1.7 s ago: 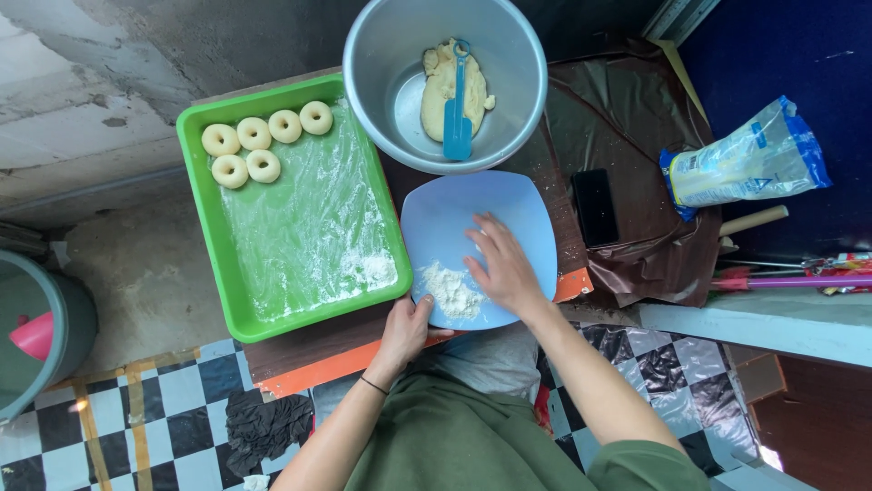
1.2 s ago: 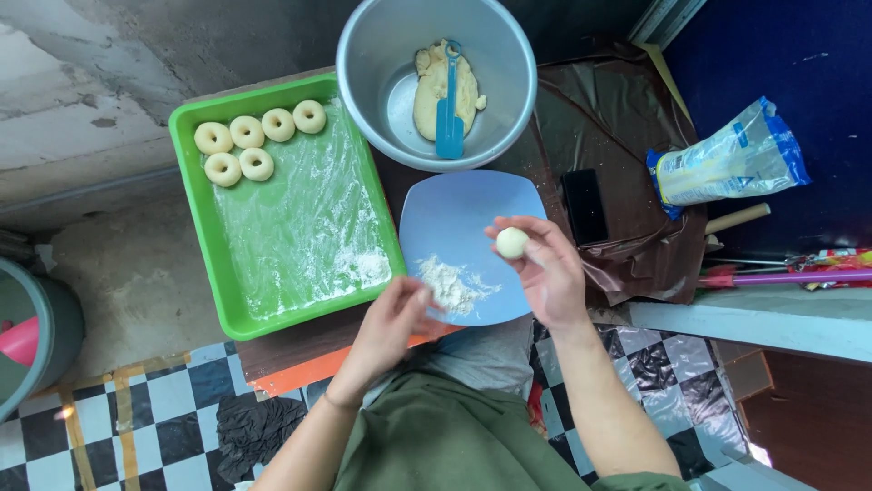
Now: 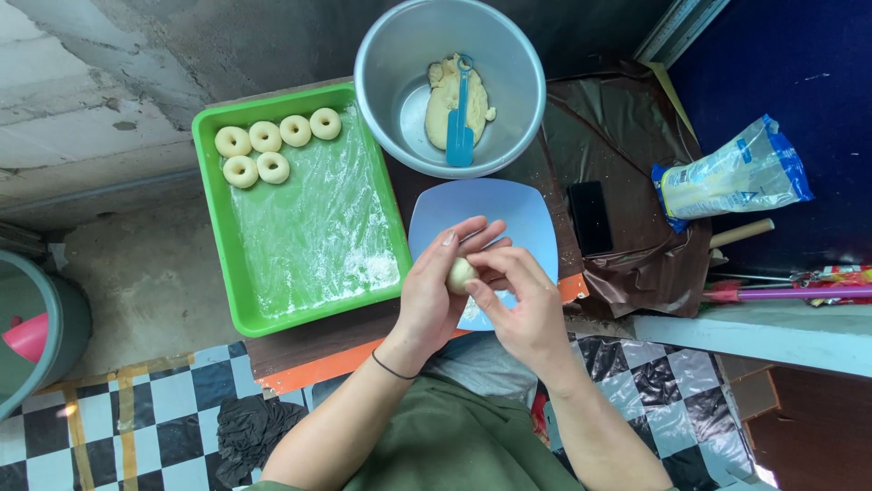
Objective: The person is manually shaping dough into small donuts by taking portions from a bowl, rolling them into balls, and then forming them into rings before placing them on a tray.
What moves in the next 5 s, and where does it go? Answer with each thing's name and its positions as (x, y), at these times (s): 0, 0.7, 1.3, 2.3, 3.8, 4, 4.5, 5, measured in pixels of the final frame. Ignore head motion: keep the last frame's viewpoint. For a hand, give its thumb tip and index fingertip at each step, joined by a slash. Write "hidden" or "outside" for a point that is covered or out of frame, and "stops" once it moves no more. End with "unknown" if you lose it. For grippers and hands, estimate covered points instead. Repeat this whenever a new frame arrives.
small pale dough piece: (461, 276) (465, 269) (466, 260) (474, 286) (445, 280) stops
left hand: (450, 234)/(480, 219) (452, 240)/(477, 234) (450, 243)/(466, 236) (478, 308)/(470, 267) (429, 240)/(464, 236) (438, 244)/(468, 235) (439, 246)/(469, 243) (438, 243)/(462, 242)
right hand: (466, 279)/(470, 255) (480, 262)/(473, 255) (468, 289)/(477, 241) (488, 298)/(479, 282) (458, 284)/(453, 278) (454, 292)/(451, 281) (456, 288)/(452, 280) (453, 289)/(445, 278)

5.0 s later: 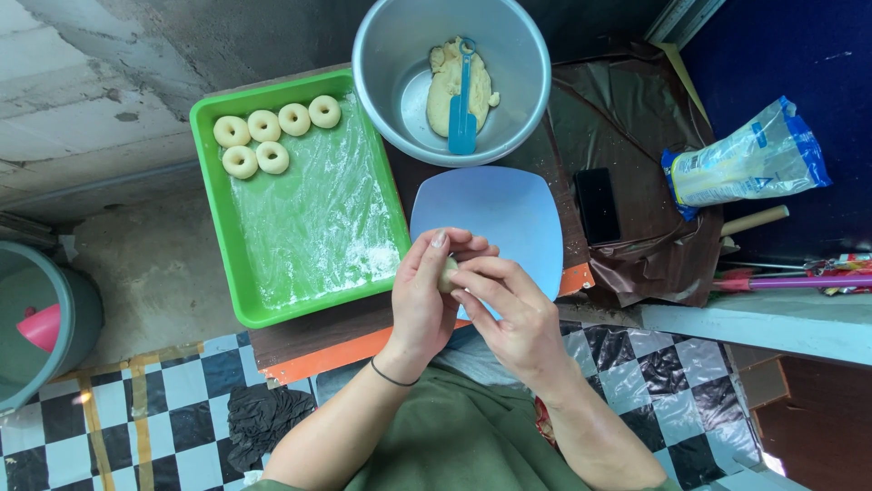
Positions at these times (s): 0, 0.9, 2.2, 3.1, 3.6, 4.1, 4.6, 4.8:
small pale dough piece: (448, 274) (449, 277) (459, 282) (464, 284) (459, 287) (465, 281) stops
left hand: (440, 236)/(465, 235) (439, 236)/(463, 238) (421, 229)/(479, 220) (456, 250)/(499, 229) (446, 247)/(503, 239) (406, 227)/(459, 225) (415, 229)/(463, 230) (421, 228)/(467, 230)
right hand: (455, 283)/(446, 273) (466, 277)/(457, 274) (481, 285)/(468, 257) (458, 299)/(454, 267) (449, 301)/(448, 280) (458, 287)/(457, 280) (460, 287)/(458, 286) (463, 288)/(462, 287)

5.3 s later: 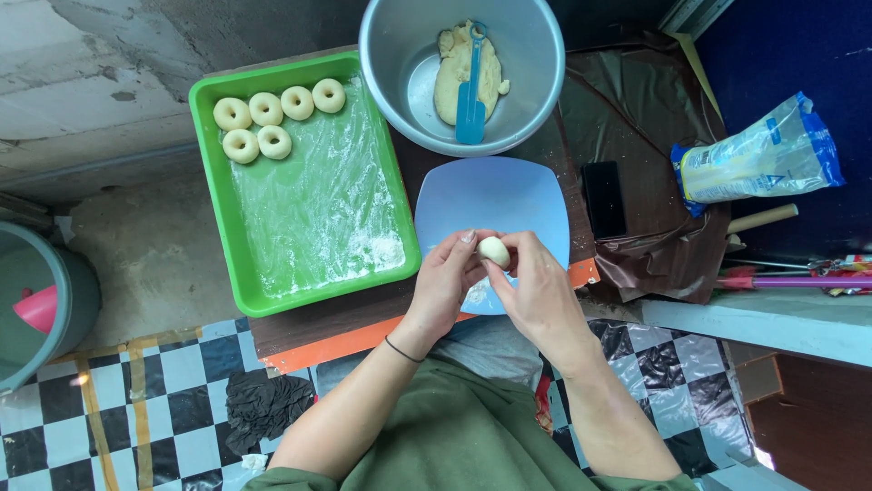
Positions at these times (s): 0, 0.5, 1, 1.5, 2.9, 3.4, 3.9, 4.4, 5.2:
small pale dough piece: (493, 252) (446, 265) (438, 265) (445, 269) (439, 267) (428, 264) (431, 264) (437, 263) (449, 269)
left hand: (470, 232)/(493, 233) (430, 223)/(462, 223) (414, 219)/(455, 216) (425, 220)/(458, 224) (431, 226)/(451, 236) (404, 218)/(437, 221) (403, 216)/(443, 216) (415, 218)/(449, 220) (454, 229)/(465, 251)
right hand: (489, 264)/(501, 251) (500, 256)/(499, 255) (475, 275)/(479, 276) (490, 295)/(460, 275) (446, 306)/(437, 269) (476, 275)/(477, 273) (481, 269)/(477, 260) (490, 264)/(498, 267) (465, 300)/(446, 277)

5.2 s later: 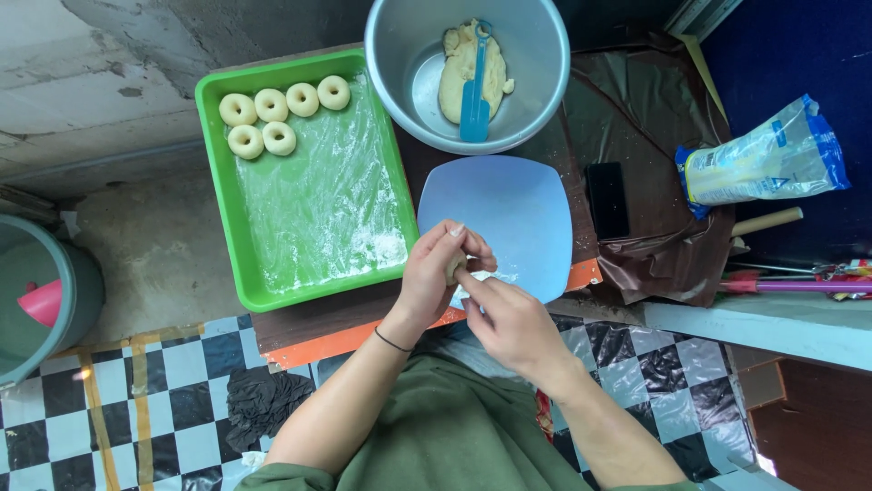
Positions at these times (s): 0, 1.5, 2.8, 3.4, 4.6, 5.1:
small pale dough piece: (455, 266) (489, 260) (459, 264) hidden (481, 266) (471, 267)
left hand: (460, 226)/(471, 249) (470, 249)/(482, 242) (454, 231)/(486, 238) (469, 239)/(481, 258) (482, 270)/(478, 255) (466, 258)/(470, 270)
right hand: (470, 297)/(451, 274) (476, 269)/(479, 264) (460, 301)/(456, 264) (459, 318)/(456, 264) (481, 268)/(483, 230) (479, 278)/(477, 251)

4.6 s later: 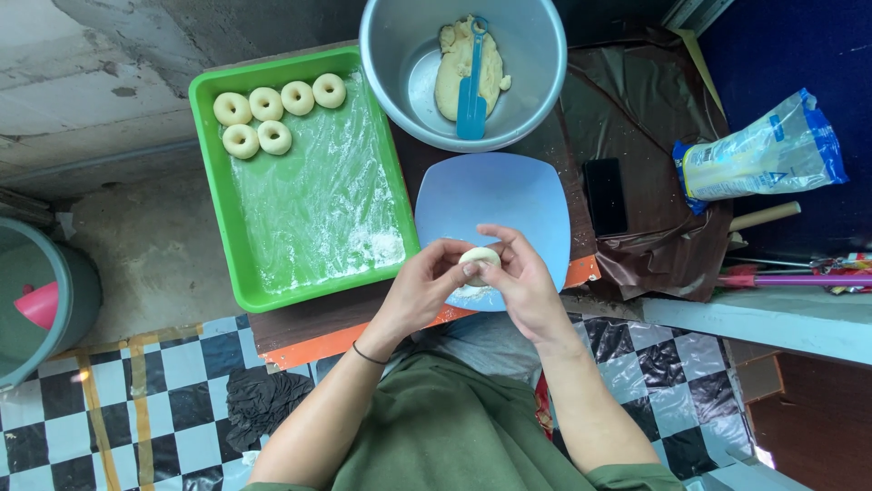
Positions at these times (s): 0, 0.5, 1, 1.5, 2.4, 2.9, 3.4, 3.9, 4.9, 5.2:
small pale dough piece: (478, 263) (468, 265) (466, 274) (471, 272) (469, 276) (467, 274) (466, 272) (471, 265) (447, 263) (441, 263)
left hand: (479, 268)/(476, 252) (464, 256)/(467, 268) (454, 256)/(460, 276) (450, 253)/(472, 273) (455, 265)/(473, 275) (447, 262)/(474, 275) (448, 269)/(469, 275) (430, 235)/(467, 226) (459, 235)/(474, 258) (432, 223)/(455, 245)
right hand: (479, 265)/(480, 228) (476, 276)/(475, 248) (478, 274)/(466, 253) (486, 269)/(474, 250) (484, 270)/(468, 246) (488, 268)/(472, 249) (485, 274)/(467, 253) (481, 270)/(475, 241) (464, 304)/(455, 295) (479, 290)/(465, 270)

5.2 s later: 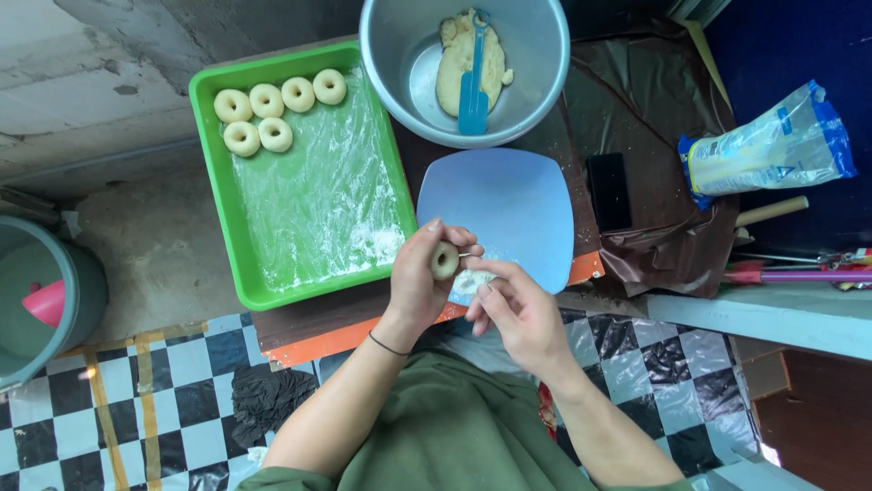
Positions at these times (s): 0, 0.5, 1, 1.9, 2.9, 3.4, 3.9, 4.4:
small pale dough piece: (444, 259) (456, 260) (452, 266) (481, 267) (471, 258) (462, 263) (463, 261) (445, 264)
left hand: (435, 219)/(459, 241) (443, 218)/(481, 213) (449, 227)/(473, 243) (487, 281)/(480, 261) (461, 252)/(476, 265) (470, 267)/(472, 279) (443, 238)/(475, 253) (428, 227)/(460, 241)
right hand: (483, 287)/(469, 266) (467, 264)/(471, 233) (461, 293)/(444, 261) (477, 275)/(484, 263) (486, 259)/(474, 239) (479, 266)/(470, 242) (470, 273)/(467, 248) (458, 287)/(449, 269)

